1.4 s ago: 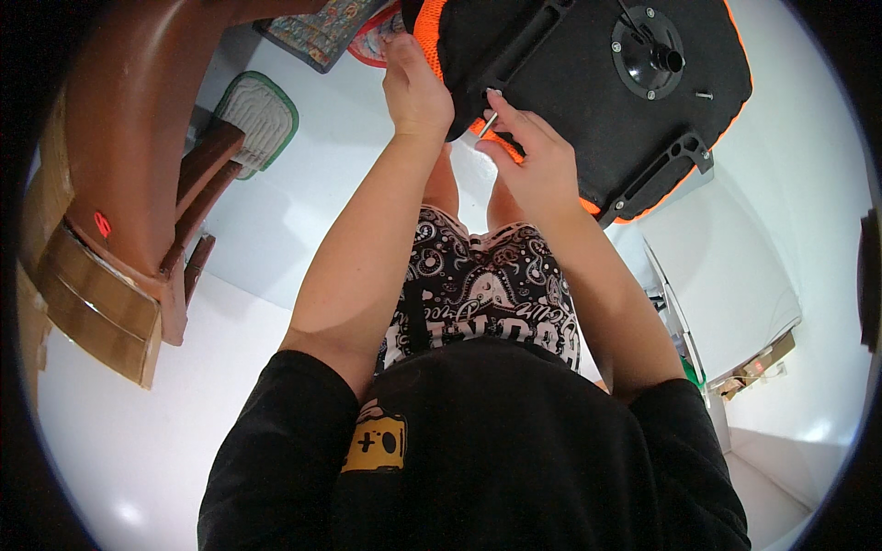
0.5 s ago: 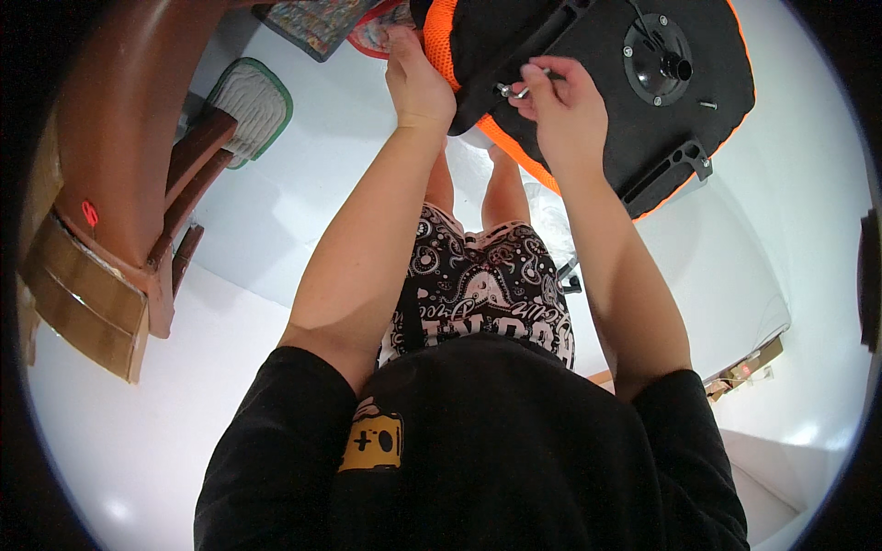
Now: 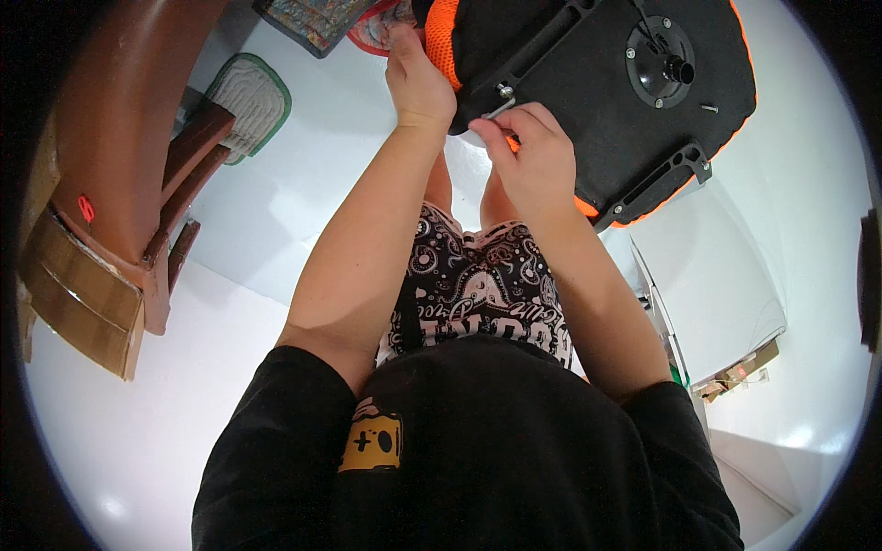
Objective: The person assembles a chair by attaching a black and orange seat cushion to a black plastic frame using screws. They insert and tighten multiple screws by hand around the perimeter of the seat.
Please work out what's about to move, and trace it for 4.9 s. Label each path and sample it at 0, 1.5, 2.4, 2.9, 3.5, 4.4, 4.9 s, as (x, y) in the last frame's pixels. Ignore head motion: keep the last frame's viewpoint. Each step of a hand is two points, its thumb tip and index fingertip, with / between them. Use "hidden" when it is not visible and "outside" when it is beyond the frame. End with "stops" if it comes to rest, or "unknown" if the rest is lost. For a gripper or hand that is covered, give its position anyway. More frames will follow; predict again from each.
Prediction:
black and orange chair seat: (604, 88) (605, 86) (605, 86) (605, 85) (605, 85) (605, 66) (608, 87)
silver hex key: (500, 109) (532, 102) (507, 110) (528, 101) (528, 100) (534, 93) (498, 41)
black plastic armrest: (528, 58) (531, 57) (531, 56) (530, 56) (531, 55) (529, 54) (480, 94)
left hand: (385, 32)/(428, 30) (378, 36)/(431, 26) (378, 32)/(431, 26) (372, 35)/(427, 28) (378, 32)/(432, 26) (392, 31)/(430, 32) (364, 33)/(418, 18)
right hand: (470, 127)/(490, 128) (543, 112)/(546, 106) (488, 134)/(503, 134) (529, 119)/(539, 111) (522, 117)/(536, 113) (546, 86)/(558, 79) (491, 58)/(514, 53)

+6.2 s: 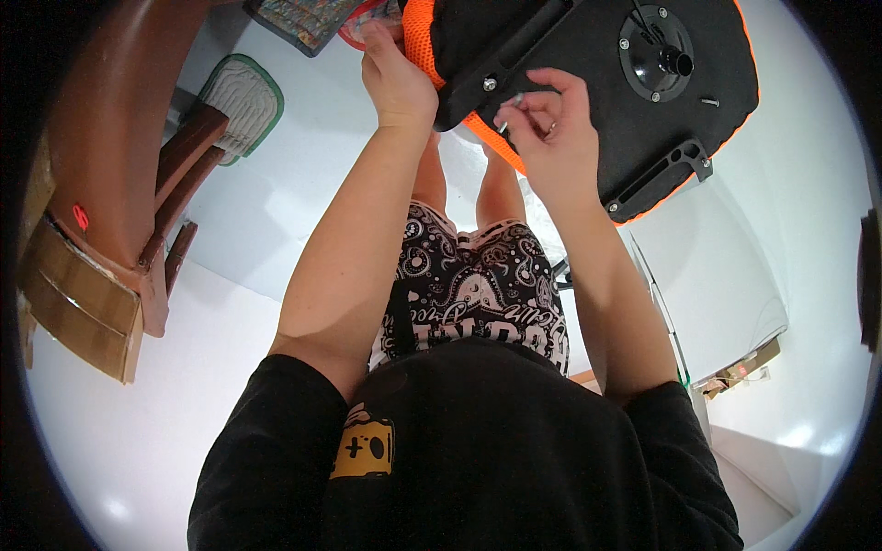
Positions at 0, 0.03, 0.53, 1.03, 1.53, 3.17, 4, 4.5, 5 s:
black and orange chair seat: (595, 80) (596, 81) (596, 81) (600, 80) (602, 83) (590, 74) (552, 95) (564, 97) (620, 112)
silver hex key: (507, 117) (508, 113) (504, 87) (505, 87) (493, 99) (527, 100) hidden hidden hidden
black plastic armrest: (513, 51) (513, 52) (514, 52) (516, 51) (520, 53) (504, 44) (482, 9) (596, 76) (642, 140)
silver screw: (489, 84) (489, 84) (492, 84) (494, 83) (499, 84) (480, 86) (549, 112) (585, 130) (623, 161)
left hand: (356, 28)/(415, 19) (355, 28)/(415, 18) (359, 20)/outside (351, 31)/(409, 19) (360, 27)/(411, 9) (453, 96)/(400, 21) (467, 60)/(440, 18) (577, 111)/(572, 70) (631, 143)/(606, 101)
right hand: (518, 106)/(517, 86) (512, 109)/(511, 87) (517, 100)/(502, 87) (523, 96)/(509, 85) (485, 125)/(480, 103) (504, 114)/(508, 100) (445, 204)/(439, 185) (527, 146)/(528, 131) (597, 182)/(585, 143)

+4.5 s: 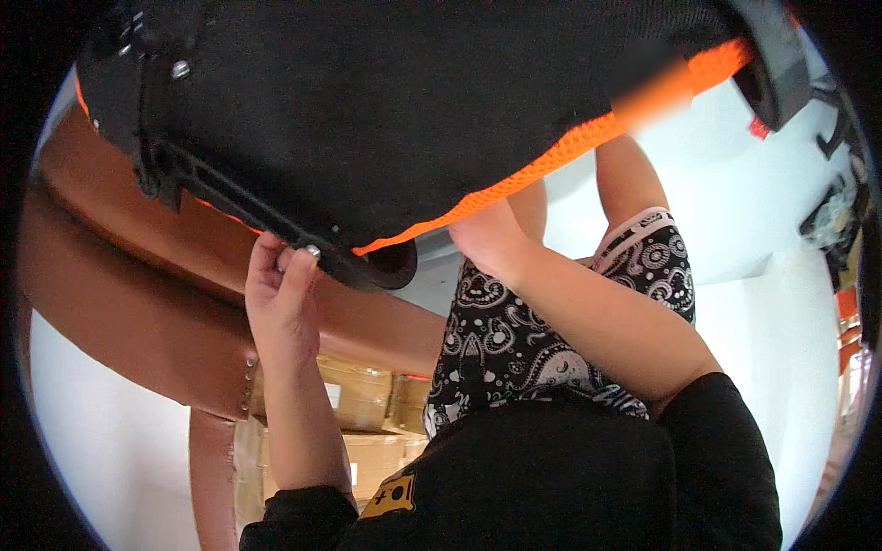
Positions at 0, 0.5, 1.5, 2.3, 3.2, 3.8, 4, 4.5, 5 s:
black and orange chair seat: (372, 90) (314, 46) (340, 33) (226, 21) outside (218, 30) (213, 39) (189, 93) (202, 81)
silver hex key: hidden hidden hidden hidden hidden (381, 225) (406, 204) (352, 211) (294, 145)
black plastic armrest: (269, 220) (251, 216) (256, 213) (335, 85) (332, 74) (338, 50) (336, 58) (313, 97) (321, 88)
silver screw: (313, 252) (295, 249) (309, 257) (309, 257) (309, 257) (311, 263) (324, 242) (309, 261) hidden
left hand: (305, 253)/(286, 226) (267, 253)/(275, 216) (294, 267)/(266, 233) (426, 280)/(400, 120) (498, 232)/(366, 110) (518, 215)/(414, 131) (525, 229)/(391, 129) (469, 255)/(408, 151) (479, 241)/(410, 139)
right hand: (430, 184)/(419, 166) (367, 242)/(375, 146) (356, 296)/(367, 195) (427, 219)/(431, 125) (562, 186)/(544, 122) (378, 208)/(311, 132) (395, 199)/(338, 106) (409, 220)/(310, 158) (377, 202)/(399, 185)

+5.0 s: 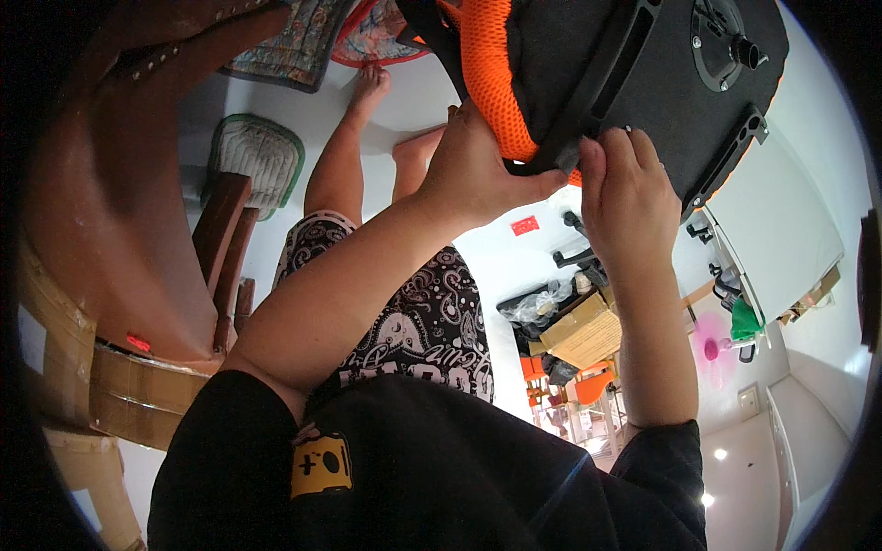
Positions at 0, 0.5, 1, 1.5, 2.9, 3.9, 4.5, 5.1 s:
silver hex key: (627, 129) (628, 125) hidden hidden (581, 122) (596, 121) (597, 121) (565, 144)
black plastic armrest: (601, 99) (609, 93) (565, 82) (562, 76) (573, 70) (582, 70) stops
silver screw: hidden hidden hidden hidden (555, 130) (572, 124) (569, 121) (551, 145)
left hand: (559, 189)/(538, 118) (563, 183)/(538, 113) (533, 173)/(495, 111) (528, 160)/(494, 102) (530, 148)/(489, 102) (538, 142)/(495, 111) (541, 142)/(499, 108) (547, 147)/(503, 87)
right hand: (581, 147)/(603, 159) (578, 140)/(606, 154) (549, 138)/(571, 149) (541, 115)/(558, 130) (596, 135)/(594, 122) (598, 139)/(598, 131) (607, 136)/(604, 125) (551, 163)/(562, 141)

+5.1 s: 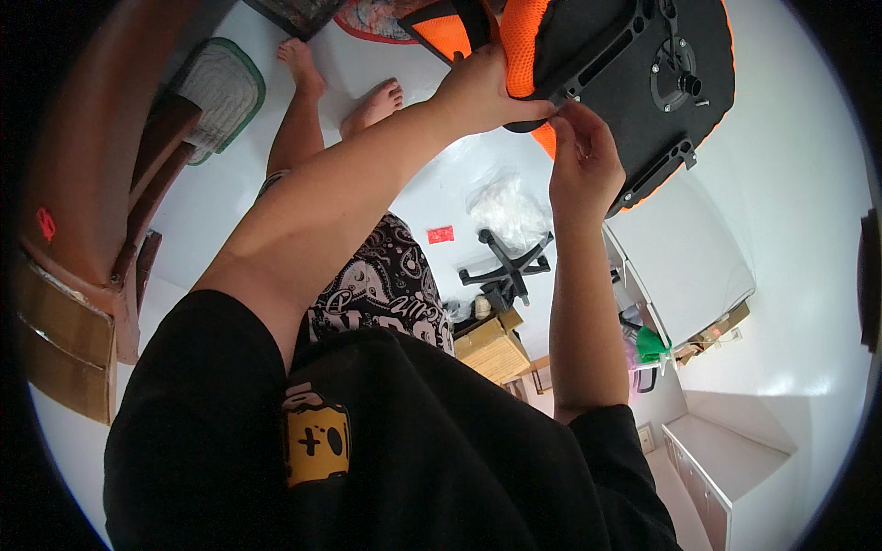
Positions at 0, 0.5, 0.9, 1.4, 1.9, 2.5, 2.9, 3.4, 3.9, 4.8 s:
black and orange chair seat: (641, 83) (642, 85) (660, 78) (644, 81) (641, 84) (639, 87) (644, 88) (642, 74) (638, 82) (636, 85)
silver hex key: (571, 109) (591, 113) (594, 104) (581, 98) (583, 120) (586, 125) (600, 112) (602, 109) (568, 115) hidden
black plastic armrest: (590, 67) (592, 69) (590, 72) (592, 65) (592, 71) (596, 75) (601, 74) (596, 71) (595, 68) (572, 67)
right hand: (556, 120)/(568, 107) (590, 122)/(592, 121) (598, 79)/(610, 75) (585, 91)/(594, 83) (563, 140)/(574, 135) (571, 139)/(590, 122) (602, 113)/(604, 116) (608, 90)/(622, 85) (553, 122)/(572, 104) (575, 136)/(524, 119)

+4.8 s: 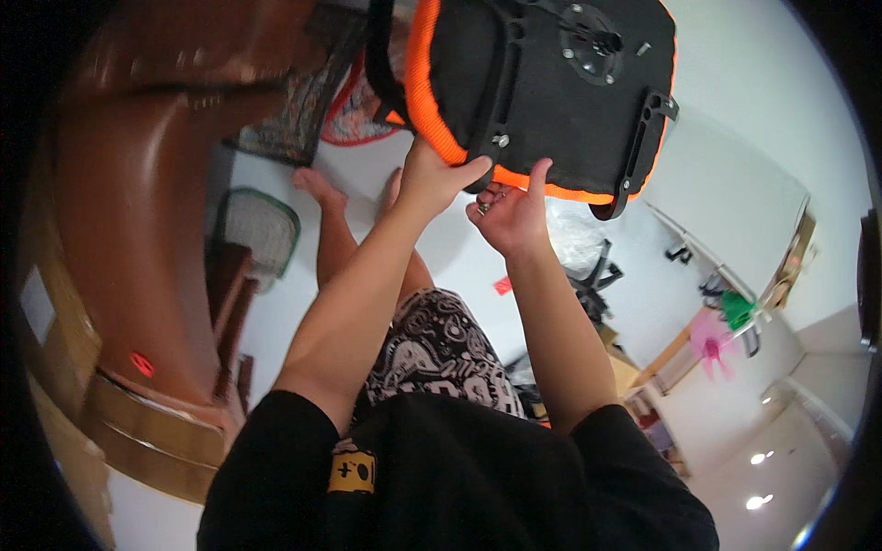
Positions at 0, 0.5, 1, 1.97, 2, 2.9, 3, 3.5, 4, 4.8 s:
black and orange chair seat: (558, 83) (547, 102) (560, 89) (566, 91) (565, 90) (582, 68) (573, 60) (601, 74) (601, 88) (577, 117)
black plastic armrest: (496, 103) (479, 104) (503, 103) (509, 101) (508, 102) (463, 140) (451, 124) (499, 187) (506, 189) (529, 143)
left hand: (484, 162)/(462, 122) (457, 164)/(452, 130) (477, 101)/(459, 101) (513, 130)/(426, 108) (513, 131)/(425, 109) (498, 120)/(449, 103) (491, 106)/(446, 104) (505, 138)/(448, 150) (514, 147)/(455, 157) (541, 171)/(471, 165)
right hand: (537, 161)/(489, 169) (480, 154)/(475, 149) (509, 165)/(509, 156) (510, 168)/(511, 172) (511, 168)/(512, 172) (516, 167)/(497, 165) (497, 141)/(484, 146) (567, 184)/(548, 180) (541, 219)/(544, 213) (561, 215)/(572, 202)

